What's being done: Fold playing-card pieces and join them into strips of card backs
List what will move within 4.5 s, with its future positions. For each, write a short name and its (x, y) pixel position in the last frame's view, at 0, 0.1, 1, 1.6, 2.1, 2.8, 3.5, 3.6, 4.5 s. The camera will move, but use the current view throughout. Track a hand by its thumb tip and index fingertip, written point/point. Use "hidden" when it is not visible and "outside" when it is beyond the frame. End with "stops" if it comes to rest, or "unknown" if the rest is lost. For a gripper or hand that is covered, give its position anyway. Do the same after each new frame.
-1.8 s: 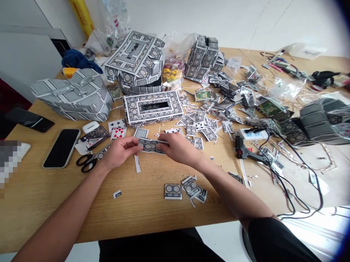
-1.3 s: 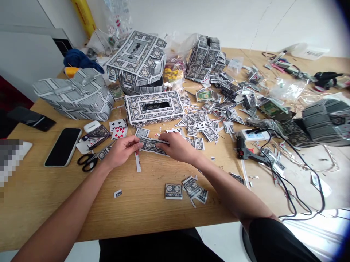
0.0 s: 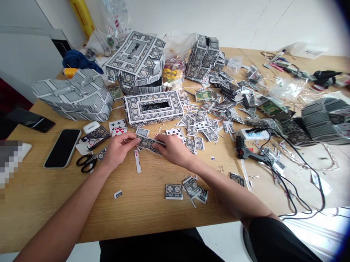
long strip of joined card backs: (155, 146) (155, 146) (155, 146) (156, 149) (160, 152) (164, 153) (163, 143) (162, 144) (151, 159)
left hand: (142, 140)/(139, 141) (141, 139)/(138, 141) (144, 142)/(141, 139) (147, 146)/(143, 142) (149, 156)/(148, 139) (150, 158)/(150, 144) (150, 150)/(148, 143) (148, 149)/(148, 142) (156, 167)/(158, 149)
right hand: (154, 145)/(154, 147) (154, 145)/(154, 147) (154, 144)/(154, 146) (150, 149)/(152, 143) (153, 148)/(157, 148) (166, 127)/(168, 132) (189, 160)/(190, 154) (191, 158)/(189, 155) (155, 149)/(154, 148)

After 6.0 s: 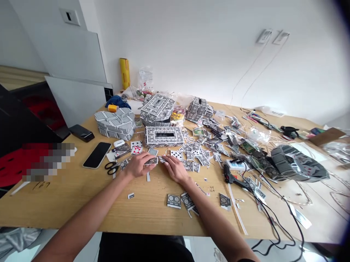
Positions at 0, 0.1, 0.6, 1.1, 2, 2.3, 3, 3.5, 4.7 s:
right hand: (166, 163)/(161, 157) (166, 163)/(161, 157) (165, 165)/(159, 159) (164, 166)/(160, 161) (165, 168)/(161, 161) (164, 168)/(161, 161) (161, 171)/(162, 158) (161, 170)/(161, 158) (165, 164)/(163, 163)

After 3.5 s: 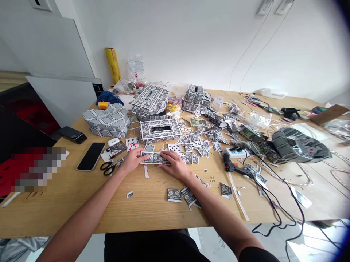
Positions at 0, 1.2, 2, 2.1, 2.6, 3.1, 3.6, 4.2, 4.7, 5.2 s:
long strip of joined card backs: (156, 158) (158, 159) (158, 161) (158, 160) (159, 160) (160, 159) (161, 158) (167, 159) (165, 159) (156, 161)
folded playing-card piece: (188, 158) (188, 158) (188, 158) (188, 158) (188, 158) (188, 158) (188, 158) (190, 157) (191, 156) (172, 156)
left hand: (152, 156)/(148, 155) (152, 158)/(152, 157) (154, 160)/(154, 161) (153, 160)/(154, 159) (153, 161)/(155, 162) (153, 160)/(156, 159) (150, 159)/(154, 161) (151, 156)/(151, 153) (146, 153)/(147, 155) (153, 158)/(151, 155)
right hand: (158, 166)/(157, 153) (162, 160)/(160, 158) (162, 162)/(160, 160) (161, 161)/(160, 160) (163, 162)/(162, 163) (162, 161)/(162, 162) (164, 160)/(163, 162) (179, 148)/(177, 147) (192, 155)/(190, 151) (173, 155)/(173, 153)

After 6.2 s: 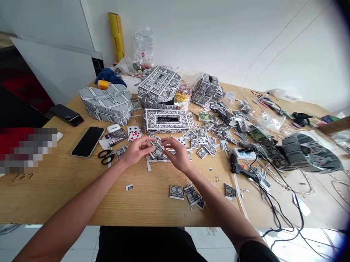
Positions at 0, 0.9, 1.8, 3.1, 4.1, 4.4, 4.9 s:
long strip of joined card backs: (162, 157) (164, 151) (176, 151) (174, 156) (177, 157) (178, 158) (180, 154)
folded playing-card piece: (157, 146) (151, 142) (152, 145) (157, 155) (157, 155) (158, 154) (162, 147)
left hand: (156, 148)/(157, 141) (154, 151)/(151, 137) (152, 153)/(153, 140) (157, 161)/(161, 150) (157, 162)/(161, 149) (157, 161)/(162, 150) (156, 147)/(152, 147)
right hand: (162, 149)/(162, 147) (160, 158)/(161, 147) (167, 147)/(173, 149) (164, 153)/(167, 157) (165, 156)/(164, 156) (166, 162)/(164, 159) (166, 155)/(169, 154)

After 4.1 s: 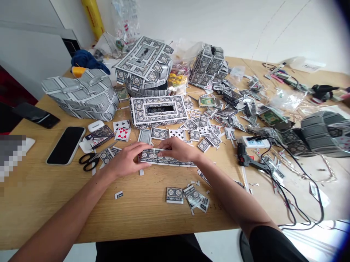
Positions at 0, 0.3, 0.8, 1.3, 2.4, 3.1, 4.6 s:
long strip of joined card backs: (170, 159) (171, 160) (172, 156) (164, 149) (163, 151) (163, 152) (164, 161)
folded playing-card piece: (148, 156) (149, 155) (152, 146) (149, 145) (151, 148) (151, 149) (143, 147)
left hand: (149, 163)/(153, 148) (149, 162)/(154, 148) (145, 147)/(142, 145) (146, 148)/(141, 145) (148, 149)/(144, 150) (147, 149)/(142, 149) (145, 149)/(150, 150)
right hand: (158, 156)/(157, 155) (160, 162)/(158, 158) (159, 154)/(163, 153) (159, 152)/(157, 148) (156, 154)/(154, 145) (157, 155)/(157, 151) (155, 149)/(147, 144)

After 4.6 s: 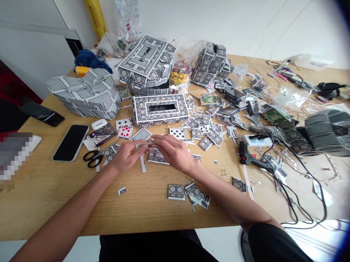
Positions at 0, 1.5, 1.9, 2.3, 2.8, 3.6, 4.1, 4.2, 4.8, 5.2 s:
long strip of joined card backs: (166, 158) (165, 148) (165, 147) (167, 145) (176, 157) (165, 147) (166, 147) (166, 147) (165, 149) (164, 151)
folded playing-card piece: (145, 144) (142, 141) (144, 142) (146, 144) (139, 140) (139, 140) (142, 145) (143, 145) (141, 148) (141, 151)
left hand: (148, 147)/(152, 148) (142, 147)/(146, 136) (144, 144)/(145, 138) (140, 143)/(144, 142) (144, 142)/(143, 145) (144, 141)/(143, 146) (148, 146)/(145, 154) (147, 147)/(145, 154) (146, 150)/(146, 151) (149, 148)/(147, 149)
right hand: (157, 146)/(149, 142) (158, 155)/(156, 140) (158, 149)/(159, 143) (163, 146)/(161, 147) (160, 147)/(165, 147) (155, 155)/(159, 143) (157, 154)/(156, 139) (158, 154)/(156, 139) (157, 156)/(155, 141) (157, 158)/(153, 144)

